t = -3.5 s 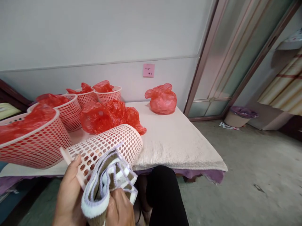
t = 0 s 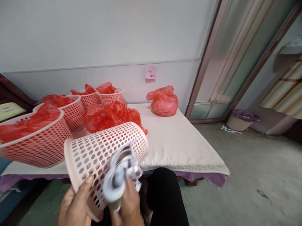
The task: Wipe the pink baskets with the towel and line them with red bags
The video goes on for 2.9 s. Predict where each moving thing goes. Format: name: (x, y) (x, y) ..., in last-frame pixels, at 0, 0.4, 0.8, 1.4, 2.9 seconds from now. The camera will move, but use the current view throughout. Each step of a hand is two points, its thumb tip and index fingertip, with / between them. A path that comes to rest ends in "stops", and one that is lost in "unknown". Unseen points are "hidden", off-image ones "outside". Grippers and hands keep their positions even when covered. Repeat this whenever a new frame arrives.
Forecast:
pink perforated basket: (104, 157) (106, 165) (105, 150) (106, 157) (104, 150)
brown and white striped towel: (121, 176) (140, 165) (111, 184) (136, 167) (121, 180)
left hand: (97, 173)/(93, 165) (94, 167)/(93, 160) (95, 158)/(102, 150) (127, 212)/(126, 188) (92, 154)/(97, 143)
right hand: (114, 199)/(112, 181) (136, 173)/(133, 162) (107, 204)/(103, 194) (127, 185)/(126, 186) (114, 204)/(114, 183)

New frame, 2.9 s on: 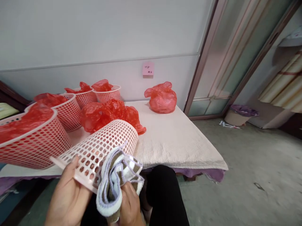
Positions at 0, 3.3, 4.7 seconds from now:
pink perforated basket: (99, 151) hidden (96, 141)
brown and white striped towel: (118, 181) (95, 165) (95, 165)
right hand: (110, 207)/(109, 184) (136, 132)/(137, 130) unknown

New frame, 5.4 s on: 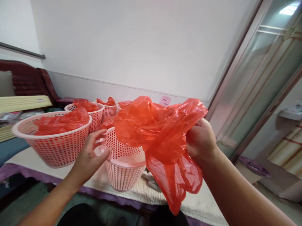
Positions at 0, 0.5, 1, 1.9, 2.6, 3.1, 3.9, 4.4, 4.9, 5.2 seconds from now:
pink perforated basket: (124, 163) (124, 163) (124, 163) (123, 159) (120, 172) (123, 181) (129, 179) (126, 180) (126, 184) (125, 183)
red plastic bag: (161, 138) (139, 148) (136, 152) (134, 154) (136, 173) (134, 185) (137, 182) (133, 181) stops
left hand: (111, 147)/(106, 131) (123, 150)/(125, 152) (122, 159)/(122, 161) (112, 158)/(112, 156) (98, 186)/(104, 176) (87, 179)/(97, 160) (125, 181)/(142, 181) (132, 153)/(127, 152) (132, 137)/(130, 139) (127, 131)/(121, 135)
right hand: (181, 103)/(171, 111) (157, 116)/(149, 117) (150, 164)/(148, 162) (145, 141)/(142, 141) (152, 143)/(150, 141) (161, 155)/(163, 156) (162, 150)/(163, 154) (161, 148)/(161, 152) (159, 151)/(156, 143) (158, 150)/(154, 143)

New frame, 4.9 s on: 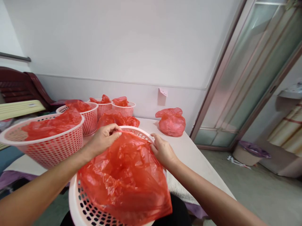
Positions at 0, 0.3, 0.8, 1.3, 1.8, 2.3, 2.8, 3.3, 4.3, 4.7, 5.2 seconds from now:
pink perforated basket: (118, 181) (117, 180) (115, 178) (115, 177) (116, 178) (118, 177) (116, 177) (122, 171) (119, 172) stops
red plastic bag: (126, 177) (125, 175) (121, 175) (119, 168) (117, 171) (119, 170) (118, 169) (122, 164) (123, 169) (122, 171) (122, 168)
left hand: (122, 133)/(120, 136) (117, 128)/(110, 132) (116, 126)/(109, 130) (116, 129)/(111, 135) (120, 129)/(120, 128) (123, 130)/(128, 133) (113, 131)/(110, 129) (119, 136)/(118, 134) (109, 130)/(104, 130) (113, 132)/(107, 132) (106, 126)/(104, 128)
right hand: (152, 144)/(150, 136) (151, 144)/(147, 137) (140, 144)/(142, 146) (143, 130)/(141, 132) (141, 130)/(138, 131) (142, 128)/(141, 131) (142, 127)/(140, 128) (146, 126)/(144, 128) (139, 133)/(134, 132) (136, 123)/(129, 131) (130, 130)/(131, 131)

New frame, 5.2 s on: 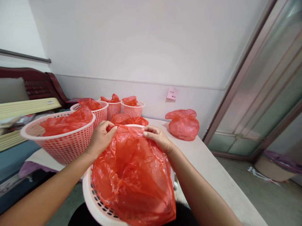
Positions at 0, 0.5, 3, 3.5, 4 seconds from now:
pink perforated basket: (127, 178) (129, 177) (136, 161) (135, 162) (137, 152)
red plastic bag: (133, 174) (132, 168) (137, 149) (136, 150) (140, 141)
left hand: (117, 126)/(115, 129) (120, 128)/(118, 132) (123, 122)/(122, 124) (115, 124)/(117, 127) unknown
right hand: (142, 132)/(143, 133) (152, 126)/(149, 125) (153, 132)/(157, 135) (156, 132)/(159, 134) (161, 131)/(164, 133)

